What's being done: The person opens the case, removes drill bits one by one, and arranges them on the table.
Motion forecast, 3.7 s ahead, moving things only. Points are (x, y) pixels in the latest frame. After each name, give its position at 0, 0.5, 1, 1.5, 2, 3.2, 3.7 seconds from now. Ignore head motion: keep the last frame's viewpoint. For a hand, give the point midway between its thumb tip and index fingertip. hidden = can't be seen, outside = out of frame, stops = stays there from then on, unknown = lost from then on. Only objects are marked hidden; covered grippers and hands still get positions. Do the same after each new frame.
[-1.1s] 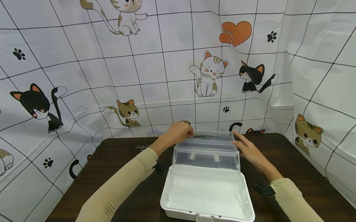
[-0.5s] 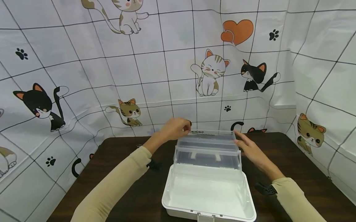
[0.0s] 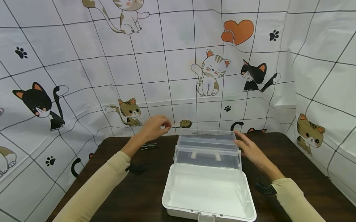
thin metal drill bit: (174, 127) (158, 138) (152, 144) (152, 145) hidden (144, 145) (144, 145)
left hand: (168, 128) (153, 139) (148, 150) (147, 148) (169, 132) (194, 134) (190, 134)

